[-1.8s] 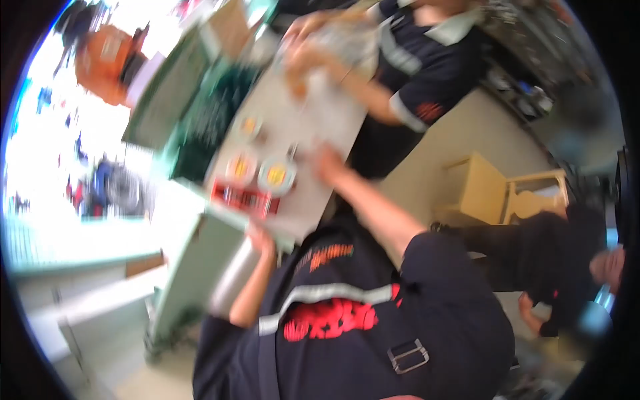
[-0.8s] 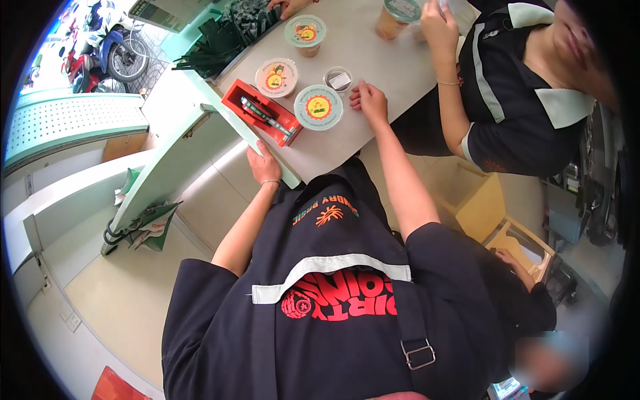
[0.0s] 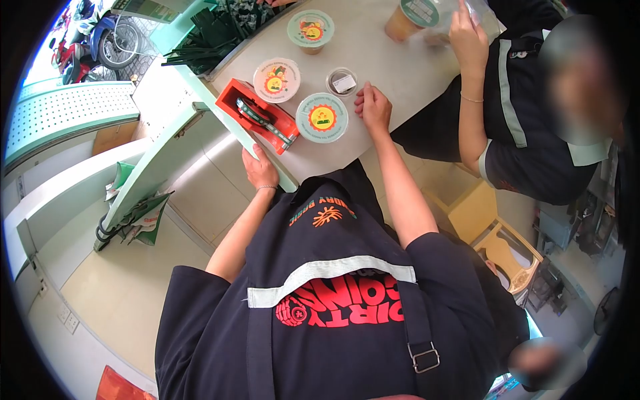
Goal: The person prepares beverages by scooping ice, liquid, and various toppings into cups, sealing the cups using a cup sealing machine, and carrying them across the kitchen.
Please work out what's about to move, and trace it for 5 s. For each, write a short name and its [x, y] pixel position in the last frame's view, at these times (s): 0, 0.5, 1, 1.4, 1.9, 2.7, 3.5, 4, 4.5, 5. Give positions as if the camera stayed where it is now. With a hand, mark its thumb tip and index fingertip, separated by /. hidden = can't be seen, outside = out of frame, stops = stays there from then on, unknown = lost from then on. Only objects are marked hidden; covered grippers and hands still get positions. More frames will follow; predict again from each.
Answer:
small lidded topping tub with white label: [342, 82] [342, 82] [394, 60] [394, 60] [394, 60] hidden hidden hidden hidden hidden
left hand: [253, 144]/[250, 142] [254, 145]/[251, 144] [254, 145]/[248, 141] [255, 145]/[248, 142] [255, 145]/[248, 142] [474, 209]/[469, 207] unknown
right hand: [367, 83]/[358, 96] [353, 87]/[351, 98] [383, 88]/[375, 87] [376, 90]/[370, 89] [389, 78]/[388, 80] [469, 181]/[467, 180] [549, 142]/[546, 143] [579, 101]/[576, 100] unknown

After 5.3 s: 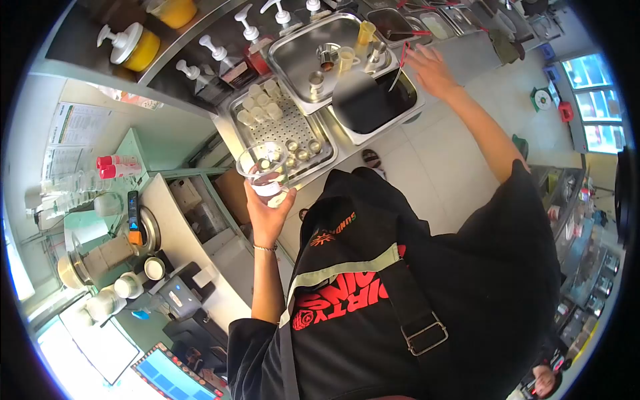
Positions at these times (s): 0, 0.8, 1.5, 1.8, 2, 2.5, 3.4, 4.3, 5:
clear plastic cup with label: [265, 172] [357, 151] [363, 157] [361, 163] [362, 162] [385, 106] [434, 107] [485, 79] [479, 60]
wire strainer scoop with red loop handle: [400, 70] [415, 89] [409, 99] [398, 102] [397, 99] [412, 92] [422, 90] stops
square steel pan lid: hidden hidden hidden hidden hidden hidden hidden [415, 28] outside
left hand: [292, 190]/[257, 165] [380, 155]/[340, 158] [378, 166]/[345, 157] [375, 172]/[341, 164] [374, 173]/[343, 163] [404, 117]/[369, 105] [442, 100]/[416, 95] [484, 69]/[472, 72] [477, 55]/[466, 53]
right hand: [415, 74]/[409, 62] [420, 83]/[426, 80] [424, 90]/[424, 90] [423, 93]/[422, 92] [424, 89]/[423, 88] [455, 77]/[448, 74] [439, 31]/[439, 33] [394, 7]/[391, 5] outside

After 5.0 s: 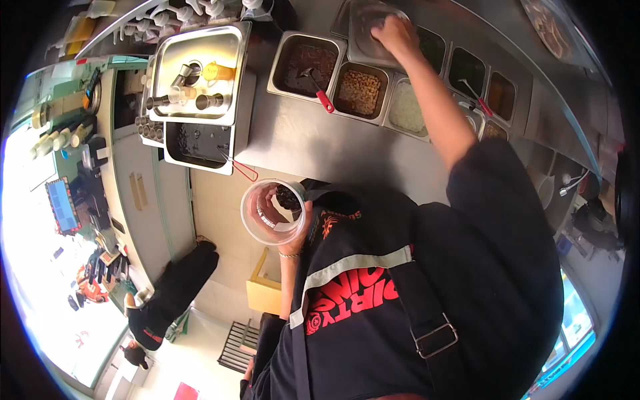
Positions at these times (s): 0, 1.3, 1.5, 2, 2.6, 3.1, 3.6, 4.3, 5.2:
clear plastic cup with label: [275, 210] [327, 183] [330, 178] [333, 150] [348, 132] [381, 125] [386, 122] [425, 185] [448, 193]
square steel pan lid: [376, 34] [361, 15] stops
small steel ladle with red handle: hidden [414, 63] [421, 63] [377, 105] [397, 129] [440, 135] [449, 148] [484, 192] [540, 167]
stack of square steel lids: [470, 118] [470, 118] [470, 118] [470, 118] [470, 118] [470, 118] [470, 118] [470, 118] [462, 128]
left hand: [305, 200]/[257, 190] [343, 187]/[307, 162] [347, 184]/[317, 156] [340, 161]/[319, 135] [352, 147]/[329, 125] [382, 140]/[366, 110] [375, 136]/[369, 109] [423, 192]/[424, 165] [458, 129]/[435, 114]
right hand: [374, 30]/[384, 25] [418, 75]/[417, 66] [431, 77]/[429, 72] [381, 106]/[378, 100] [422, 129]/[414, 120] [436, 140]/[436, 133] [462, 153]/[456, 145] [489, 198]/[482, 189] [538, 175]/[532, 167]

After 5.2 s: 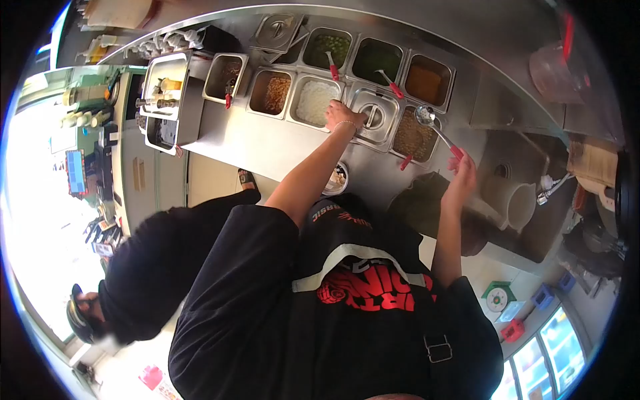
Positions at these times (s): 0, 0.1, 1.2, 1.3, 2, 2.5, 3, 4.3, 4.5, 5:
clear plastic cup with label: [336, 178] [336, 178] [336, 178] [336, 178] [336, 178] [336, 178] [336, 178] [336, 178] [336, 178] [368, 232]
small steel ladle with red handle: [442, 135] [440, 133] [449, 146] [440, 142] [379, 130] [383, 122] [386, 123] [369, 145] [369, 145] hidden
stack of square steel lids: [372, 117] [371, 116] [368, 107] [359, 105] [266, 107] [271, 111] [276, 111] [335, 101] [343, 103] [359, 118]
left hand: [363, 117]/[336, 105] [364, 117]/[338, 105] [363, 110]/[345, 96] [355, 107]/[344, 96] [260, 111]/[262, 112] [263, 114]/[267, 117] [269, 115]/[272, 119] [328, 105]/[317, 104] [338, 100]/[329, 100] [347, 207]/[364, 182]
right hand: [467, 158]/[460, 150] [466, 156]/[460, 148] [469, 167]/[465, 160] [460, 159]/[456, 153] [385, 124]/[385, 123] [400, 123]/[398, 122] [407, 122]/[405, 120] [374, 151]/[377, 145] [342, 183]/[346, 174] [379, 250]/[383, 237]

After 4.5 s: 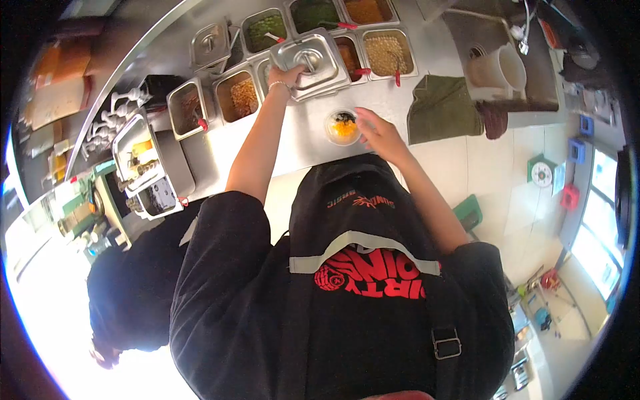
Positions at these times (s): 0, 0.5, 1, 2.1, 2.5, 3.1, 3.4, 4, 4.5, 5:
clear plastic cup with label: [343, 127] [407, 149] [571, 235] [558, 326] [536, 348] [515, 363] [511, 365] [508, 363] [506, 354] [500, 348]
stack of square steel lids: [309, 65] [334, 61] [334, 61] hidden hidden hidden hidden hidden hidden hidden
square steel pan lid: hidden hidden hidden [485, 352] [485, 352] [479, 355] [472, 357] stops
left hand: [304, 61]/[295, 68] [379, 139]/[379, 104] [570, 256]/[576, 234] [560, 326]/[558, 324] [537, 347]/[535, 346] [516, 362]/[517, 359] [513, 364]/[512, 361] [508, 363]/[509, 360] [503, 357]/[506, 356] [501, 351]/[501, 353]
right hand: [358, 120]/[356, 114] [433, 161]/[428, 146] [562, 256]/[563, 248] [511, 335]/[511, 334] [491, 351]/[491, 350] [478, 355]/[477, 354] [471, 359]/[469, 358] [461, 370]/[459, 370] [477, 376]/[476, 375] [485, 353]/[484, 352]

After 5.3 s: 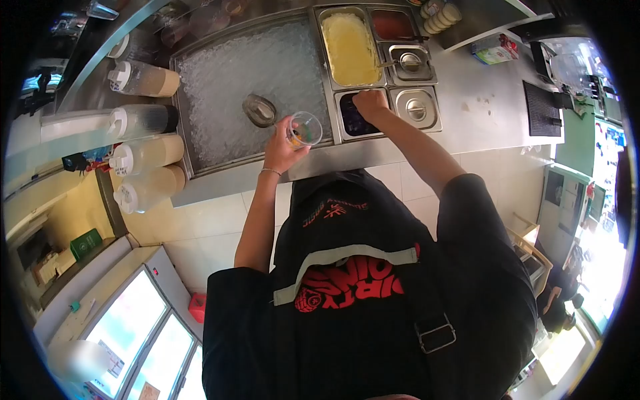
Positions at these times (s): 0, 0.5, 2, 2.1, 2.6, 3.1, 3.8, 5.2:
clear plastic cup with label: [303, 130] [325, 125] [500, 103] stops
small metal tongs: [400, 99] [356, 123] hidden hidden hidden hidden hidden hidden
left hand: [309, 147]/[293, 118] [331, 138]/[321, 106] [415, 3]/outside [412, 8]/outside [410, 10]/outside [427, 11]/[424, 8] outside [518, 138]/[520, 120]
right hand: [362, 104]/[362, 104] [368, 135]/[371, 123] [463, 45]/[463, 35] [444, 21]/[447, 12] [433, 12]/[434, 7] [437, 15]/[436, 5] [437, 16]/[435, 13] [513, 131]/[504, 128]

